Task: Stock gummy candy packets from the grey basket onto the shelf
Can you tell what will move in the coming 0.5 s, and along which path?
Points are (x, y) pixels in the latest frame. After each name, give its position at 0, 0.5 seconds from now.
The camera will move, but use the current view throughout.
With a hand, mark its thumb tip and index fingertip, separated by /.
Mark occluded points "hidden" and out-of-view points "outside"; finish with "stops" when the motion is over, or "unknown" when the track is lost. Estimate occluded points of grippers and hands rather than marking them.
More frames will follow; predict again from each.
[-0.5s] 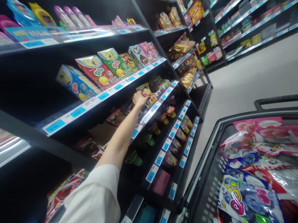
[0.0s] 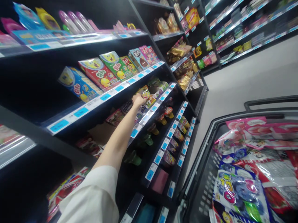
left hand: (148, 100)/(144, 100) (163, 103)/(159, 102)

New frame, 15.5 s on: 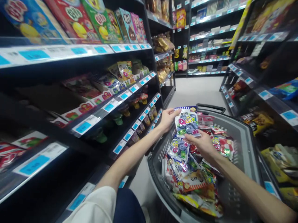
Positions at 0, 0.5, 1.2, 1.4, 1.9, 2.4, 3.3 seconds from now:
blue and white blueberry gummy packet: (187, 122) (184, 121) (181, 130) (176, 137) (109, 71) (112, 79) hidden
left hand: (182, 110)/(179, 113) (180, 108)/(177, 112) (178, 135)/(183, 118) (174, 147)/(177, 136) (106, 73)/(106, 70) (111, 82)/(108, 66) unknown

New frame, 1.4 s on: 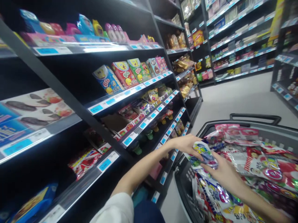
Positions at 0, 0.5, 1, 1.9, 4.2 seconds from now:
blue and white blueberry gummy packet: (204, 154) (139, 100) (141, 104) hidden hidden
left hand: (202, 164)/(204, 153) (141, 101)/(141, 99) (145, 106)/(143, 96) unknown
right hand: (202, 162)/(203, 156) (197, 174)/(195, 176) (195, 177)/(193, 180) (200, 176)/(195, 177) (244, 136)/(254, 136)

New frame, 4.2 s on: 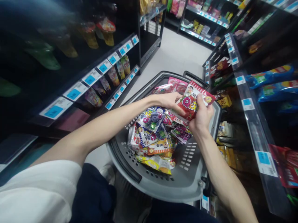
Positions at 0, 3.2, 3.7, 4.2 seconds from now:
red gummy packet: (193, 101) (181, 96) (182, 108) (169, 122)
left hand: (185, 116)/(187, 111) (182, 89)/(191, 78) (179, 113)/(194, 92) unknown
right hand: (201, 93)/(201, 95) (181, 97)/(189, 69) unknown

